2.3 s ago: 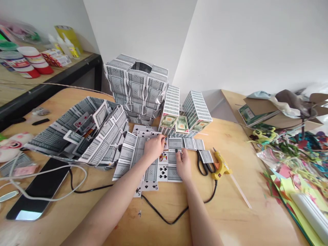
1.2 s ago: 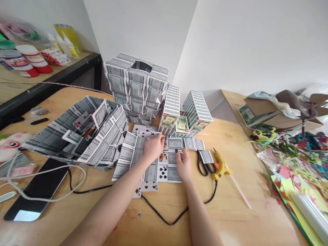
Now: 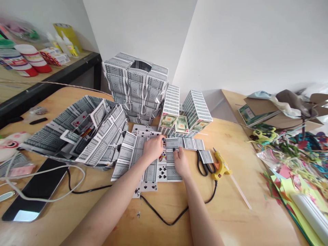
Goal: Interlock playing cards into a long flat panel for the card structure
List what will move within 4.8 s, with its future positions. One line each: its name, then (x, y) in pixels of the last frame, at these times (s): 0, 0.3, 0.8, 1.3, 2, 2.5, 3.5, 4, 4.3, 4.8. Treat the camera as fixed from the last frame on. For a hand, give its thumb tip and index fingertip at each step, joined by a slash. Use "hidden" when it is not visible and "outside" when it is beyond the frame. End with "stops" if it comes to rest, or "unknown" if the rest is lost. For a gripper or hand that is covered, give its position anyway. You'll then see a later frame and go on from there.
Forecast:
large woven playing-card panel: (139, 164) (139, 164) (138, 164) (140, 163) (139, 165) (140, 165) (144, 164) (162, 171) (159, 173) (158, 172)
long strip of folded cards: (173, 159) (173, 159) (173, 160) (171, 159) (169, 159) (165, 159) (165, 156) (170, 150) (169, 153) (169, 153)
left hand: (162, 141)/(164, 139) (162, 141)/(165, 138) (163, 141)/(164, 138) (156, 151)/(162, 143) (156, 157)/(160, 144) (156, 156)/(159, 144) (156, 155)/(160, 148) (161, 170)/(162, 166) (159, 148)/(161, 149) (158, 147)/(163, 149)
right hand: (175, 150)/(175, 154) (174, 150)/(172, 151) (172, 156)/(170, 150) (173, 156)/(176, 144) (174, 155)/(175, 146) (169, 155)/(172, 146) (166, 168)/(169, 154) (183, 158)/(176, 150) (179, 158)/(171, 149) (181, 161)/(175, 157)

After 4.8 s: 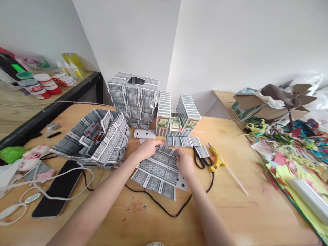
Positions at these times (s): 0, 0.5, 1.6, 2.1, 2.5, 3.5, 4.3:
large woven playing-card panel: (159, 169) (159, 170) (161, 173) (162, 172) (161, 172) (162, 175) (162, 175)
long strip of folded cards: (168, 151) (166, 151) (160, 154) (160, 153) (160, 152) (165, 153) (164, 153)
right hand: (179, 157)/(174, 154) (176, 155)/(173, 151) (168, 155)/(165, 156) (167, 156)/(163, 155) (166, 153)/(164, 155) (179, 155)/(176, 154) (189, 151)/(184, 144)

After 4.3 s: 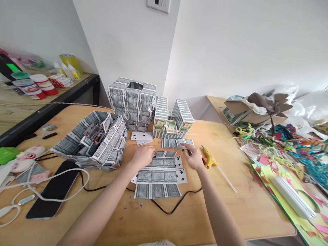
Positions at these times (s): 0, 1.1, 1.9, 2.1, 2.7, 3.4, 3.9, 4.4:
large woven playing-card panel: (158, 175) (148, 168) stops
short folded card piece: (186, 143) (180, 152) (185, 151) (184, 151) (181, 156) (179, 156) (179, 157) (181, 160)
left hand: (154, 155)/(152, 157) (169, 174)/(166, 154) (166, 169)/(167, 153) (167, 168)/(168, 155) (168, 169)/(169, 156) (166, 169)/(171, 161) unknown
right hand: (183, 152)/(179, 146) (184, 147)/(183, 145) (190, 154)/(188, 155) (189, 154)/(186, 155) (182, 154)/(181, 152) (180, 155)/(178, 151) (180, 152)/(179, 154) (183, 154)/(183, 158)

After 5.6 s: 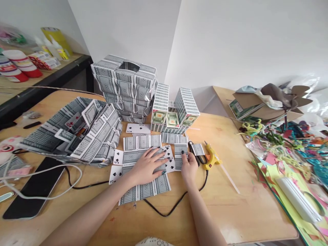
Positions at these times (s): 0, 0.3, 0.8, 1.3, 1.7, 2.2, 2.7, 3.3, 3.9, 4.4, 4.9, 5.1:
short folded card piece: (180, 156) (179, 158) (178, 158) (178, 159) (179, 160) (179, 160) (178, 159) (176, 159) (174, 159) stops
right hand: (184, 153)/(183, 155) (182, 154)/(181, 156) (181, 152)/(180, 154) (181, 153)/(180, 155) (181, 154)/(181, 156) (182, 155)/(180, 156) (180, 155)/(179, 156) (179, 154)/(179, 156) (178, 156)/(178, 157) (176, 152)/(176, 158) (174, 150)/(172, 154) (170, 150)/(170, 150)

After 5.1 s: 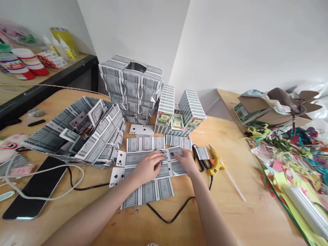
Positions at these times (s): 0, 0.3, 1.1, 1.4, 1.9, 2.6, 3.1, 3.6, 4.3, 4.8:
large woven playing-card panel: (146, 169) (145, 170) (145, 169) (145, 169) (146, 173) (161, 178) (166, 182) (155, 167) (152, 169) (151, 169)
short folded card piece: (177, 161) (175, 161) (170, 162) (169, 156) (168, 155) (169, 148) (169, 150) hidden hidden hidden
short folded card piece: (180, 141) (180, 141) (180, 141) (180, 141) (180, 141) (180, 141) (180, 141) (180, 138) (193, 143) (187, 152)
left hand: (161, 163)/(167, 159) (160, 162)/(166, 157) (161, 162)/(166, 158) (160, 162)/(165, 158) (159, 169)/(164, 160) (163, 151)/(169, 147) (164, 150)/(161, 153) (132, 155)/(130, 148) (169, 167)/(170, 166) (176, 175)/(177, 157)
right hand: (174, 153)/(174, 152) (175, 150)/(175, 155) (172, 151)/(174, 156) (169, 160)/(168, 155) (175, 167)/(170, 164) (175, 150)/(171, 149) (176, 151)/(174, 144) (185, 144)/(184, 139) (201, 146)/(195, 148) (191, 153)/(193, 148)

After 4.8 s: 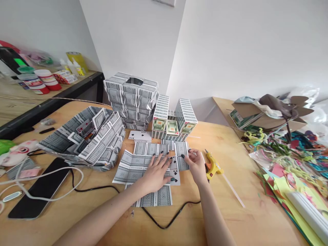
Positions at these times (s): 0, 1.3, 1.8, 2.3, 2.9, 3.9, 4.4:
short folded card piece: (182, 155) (173, 160) (171, 168) (185, 167) (186, 168) stops
left hand: (171, 179)/(172, 161) (163, 158)/(165, 157) (162, 162)/(165, 149) (172, 180)/(177, 166) (171, 176)/(177, 175) stops
right hand: (185, 156)/(188, 152) (196, 152)/(177, 154) (172, 161)/(171, 158) (187, 160)/(189, 154) (189, 163)/(191, 156) stops

